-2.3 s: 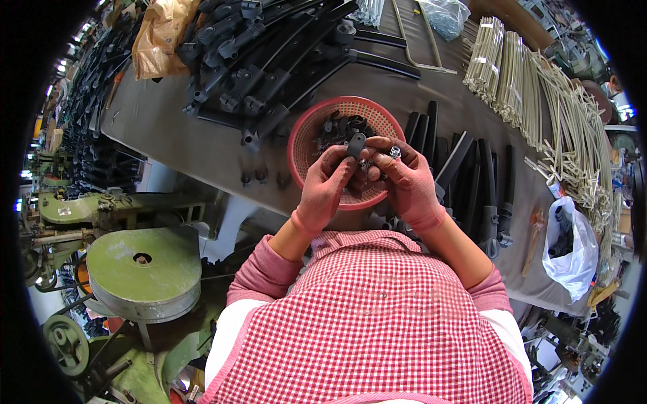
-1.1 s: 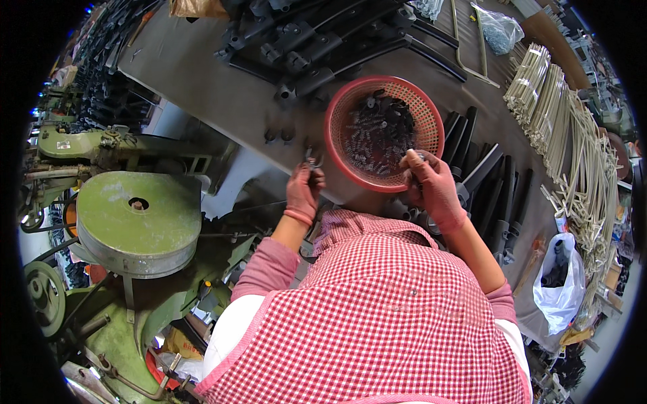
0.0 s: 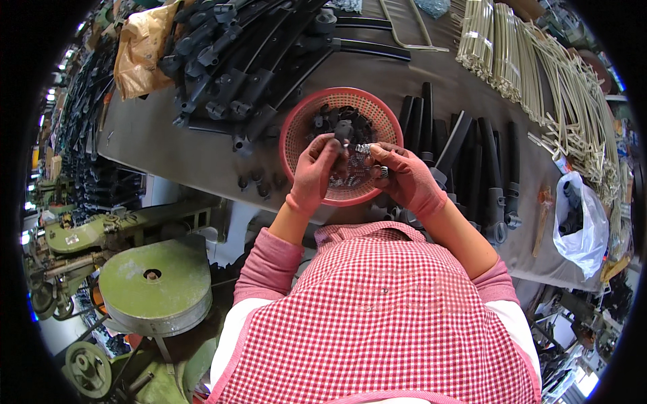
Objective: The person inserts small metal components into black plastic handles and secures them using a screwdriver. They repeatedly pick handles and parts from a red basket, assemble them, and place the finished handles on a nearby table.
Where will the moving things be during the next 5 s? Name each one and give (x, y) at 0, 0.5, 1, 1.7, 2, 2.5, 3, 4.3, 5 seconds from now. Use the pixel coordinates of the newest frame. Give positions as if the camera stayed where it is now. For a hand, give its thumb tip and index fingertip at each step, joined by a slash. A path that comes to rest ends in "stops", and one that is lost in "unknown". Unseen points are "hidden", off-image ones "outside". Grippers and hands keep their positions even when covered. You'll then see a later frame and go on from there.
black plastic handle piece: (343, 133) (325, 150) (312, 142) (325, 182) (311, 187) (324, 186) (301, 205) (279, 181) (279, 181)
black plastic handle piece: hidden hidden hidden hidden hidden hidden hidden (361, 147) (340, 147)
handful of small metal springs: (370, 157) (350, 166) (366, 159) (342, 186) (322, 191) hidden hidden (372, 159) (366, 163)
left hand: (335, 149)/(339, 142) (333, 167)/(335, 158) (325, 156)/(326, 151) (322, 192)/(321, 177) (306, 194)/(311, 182) (313, 192)/(316, 185) (294, 208)/(301, 196) (354, 162)/(358, 147) (343, 162)/(350, 153)
right hand: (378, 147)/(368, 148) (357, 164)/(349, 162) (368, 148)/(359, 143) (340, 185)/(334, 180) (322, 190)/(320, 186) (334, 193)/(328, 185) (329, 212)/(328, 192) (380, 153)/(374, 163) (368, 166)/(364, 161)

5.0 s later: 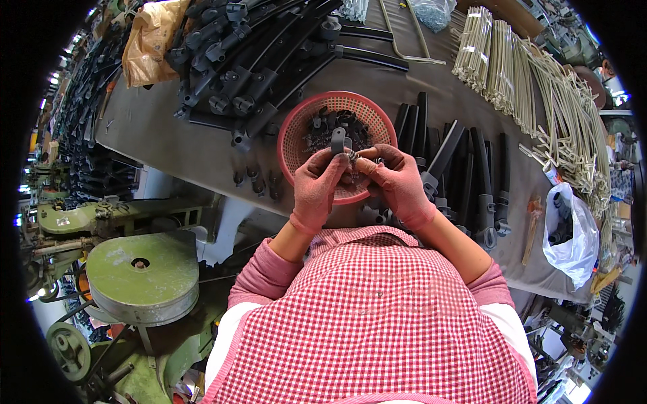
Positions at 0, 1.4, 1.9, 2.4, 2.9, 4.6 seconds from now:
black plastic handle piece: (338, 141) (274, 191) stops
black plastic handle piece: hidden hidden (343, 127) (357, 143) (351, 186) hidden
handful of small metal springs: (362, 159) (385, 187) (409, 173) (370, 150) (346, 200) hidden
screwdriver with black and yellow grip: hidden hidden hidden hidden (204, 329) (244, 337)
left hand: (340, 157)/(347, 149) (324, 175)/(323, 169) (351, 141)/(352, 138) (352, 148)/(358, 143) (333, 201)/(337, 193) (282, 315)/(267, 299)
right hand: (364, 161)/(359, 156) (383, 164)/(375, 181) (409, 153)/(400, 159) (376, 154)/(372, 147) (350, 202)/(343, 199) (268, 329)/(275, 323)

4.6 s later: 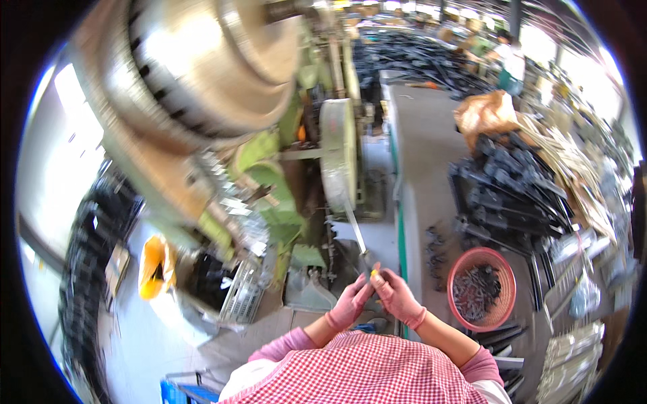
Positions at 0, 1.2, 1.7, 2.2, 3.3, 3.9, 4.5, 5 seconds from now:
black plastic handle piece: hidden hidden hidden hidden (488, 296) (504, 298) (500, 290) (502, 308)
handful of small metal springs: hidden hidden hidden hidden (488, 350) (501, 316) (497, 313) (494, 320)
screwdriver with black and yellow grip: (365, 255) (266, 239) (314, 241) (294, 234) (287, 226) stops
left hand: (372, 286)/(379, 272) (248, 230)/(264, 198) (324, 260)/(340, 244) (300, 239)/(297, 238) (480, 312)/(478, 311) (497, 312)/(502, 311) (501, 300)/(499, 304) (495, 309)/(497, 311)
right hand: (373, 275)/(369, 281) (301, 300)/(310, 281) (332, 307)/(335, 290) (412, 298)/(408, 289) (491, 351)/(488, 347) (503, 316)/(498, 314) (506, 315)/(506, 310) (497, 317)/(498, 315)

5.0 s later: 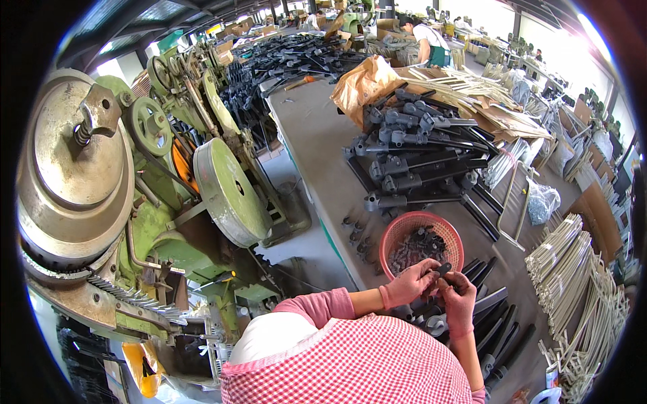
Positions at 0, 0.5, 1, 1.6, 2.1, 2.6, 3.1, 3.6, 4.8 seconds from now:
black plastic handle piece: (442, 271) (426, 267) (365, 296) hidden hidden (375, 272) stops
black plastic handle piece: hidden hidden hidden hidden hidden (353, 272) (364, 256) (394, 255) (357, 267)
handful of small metal springs: (441, 284) (428, 281) (416, 306) (432, 298) (440, 294) (432, 305) (421, 274) (400, 258) (407, 283)
left hand: (436, 273)/(440, 274) (417, 270)/(427, 263) (369, 298)/(368, 291) (420, 261)/(421, 260) (421, 263)/(420, 263) (359, 271)/(360, 265) (369, 270)/(368, 263) (392, 261)/(396, 261) (362, 270)/(361, 262)
right hand: (442, 280)/(442, 278) (430, 285)/(428, 272) (422, 301)/(419, 299) (439, 301)/(431, 297) (446, 294)/(441, 292) (436, 302)/(432, 305) (421, 278)/(422, 279) (401, 258)/(400, 255) (404, 282)/(400, 281)

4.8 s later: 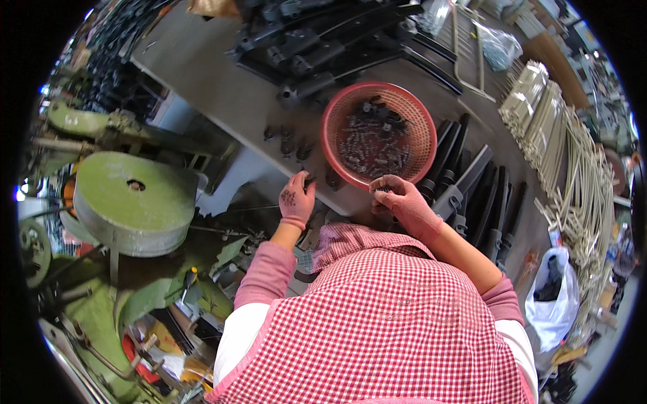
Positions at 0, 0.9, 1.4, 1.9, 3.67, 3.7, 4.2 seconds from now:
black plastic handle piece: hidden (396, 130) (415, 143) (396, 146) (411, 164) (411, 164) (406, 168)
handful of small metal springs: (381, 191) (421, 176) (427, 151) (412, 161) (419, 180) (419, 181) (421, 190)
left hand: (316, 183)/(309, 175) (395, 140)/(395, 138) (425, 157)/(429, 147) (407, 160)/(409, 155) (413, 180)/(410, 170) (413, 180)/(409, 170) (411, 188)/(416, 180)
right hand: (377, 191)/(371, 191) (428, 174)/(421, 174) (433, 148)/(423, 151) (420, 165)/(410, 164) (426, 176)/(420, 175) (426, 178)/(419, 177) (430, 193)/(420, 190)

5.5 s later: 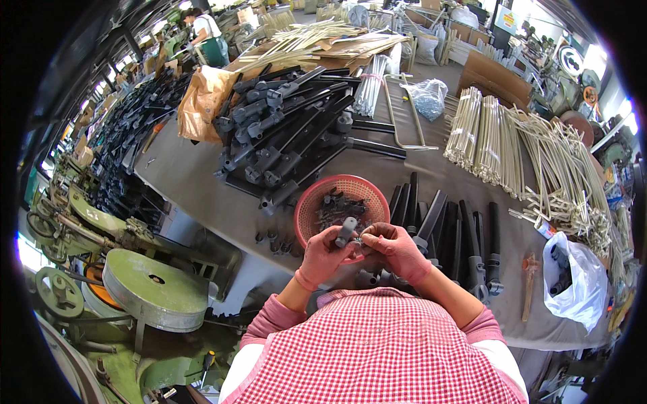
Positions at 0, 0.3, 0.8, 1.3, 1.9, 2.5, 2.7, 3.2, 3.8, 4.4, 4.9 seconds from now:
black plastic handle piece: (346, 231) (346, 231) (344, 224) (346, 232) (355, 230) (339, 265) (305, 279) hidden hidden hidden hidden
black plastic handle piece: hidden hidden hidden hidden hidden hidden hidden hidden (347, 219) (363, 237) (329, 260)
handful of small metal springs: (359, 240) (358, 240) (363, 233) (367, 231) (364, 239) (345, 274) (353, 266) (380, 250) (387, 241) (368, 245) hidden
left hand: (354, 248)/(355, 237) (354, 244)/(357, 237) (353, 236)/(357, 231) (357, 241)/(357, 233) (352, 239)/(361, 228) (333, 273)/(336, 260) (308, 281)/(306, 275) (307, 249)/(303, 242) (346, 212)/(348, 214) (355, 244)/(358, 243) (331, 271)/(333, 257)
right hand: (368, 236)/(364, 238) (365, 245)/(361, 246) (368, 240)/(364, 236) (376, 228)/(371, 225) (364, 240)/(362, 234) (349, 274)/(345, 272) (354, 262)/(351, 260) (381, 244)/(379, 250) (393, 238)/(387, 241) (367, 245)/(366, 239) (338, 276)/(334, 263)

